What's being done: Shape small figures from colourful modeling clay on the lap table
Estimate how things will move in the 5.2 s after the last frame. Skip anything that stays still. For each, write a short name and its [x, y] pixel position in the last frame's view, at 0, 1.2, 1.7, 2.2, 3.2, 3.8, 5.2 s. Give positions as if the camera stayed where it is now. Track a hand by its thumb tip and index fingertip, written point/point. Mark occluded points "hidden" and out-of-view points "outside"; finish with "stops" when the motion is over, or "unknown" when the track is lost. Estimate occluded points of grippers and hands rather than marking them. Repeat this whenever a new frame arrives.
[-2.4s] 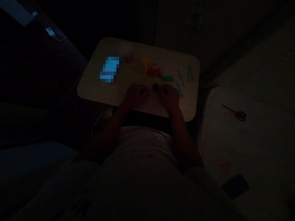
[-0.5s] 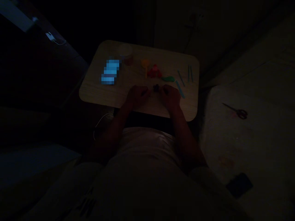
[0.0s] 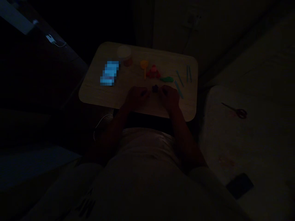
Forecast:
left hand: [150, 92]/[144, 98] [150, 93]/[145, 98] [149, 92]/[145, 99] [149, 92]/[145, 99] [154, 100]/[151, 102] [151, 96]/[154, 97] [146, 86]/[146, 92]
right hand: [159, 88]/[159, 94] [159, 88]/[159, 92] [161, 87]/[161, 85] [172, 82]/[169, 87] [163, 86]/[161, 85] [161, 89]/[160, 87] [159, 88]/[158, 86]

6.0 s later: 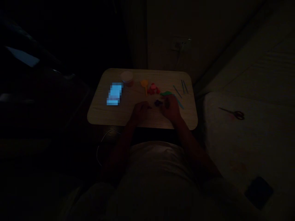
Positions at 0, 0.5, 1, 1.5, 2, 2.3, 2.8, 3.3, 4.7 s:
left hand: [149, 101]/[148, 110] [152, 106]/[152, 113] [152, 105]/[150, 113] [146, 103]/[148, 104] [149, 105]/[150, 108] stops
right hand: [160, 104]/[162, 99] [152, 109]/[151, 107] [153, 107]/[152, 108] [169, 98]/[165, 96] [168, 97]/[165, 94] [166, 98]/[164, 100] [172, 96]/[168, 104] [161, 101]/[161, 100] [164, 99]/[164, 99]

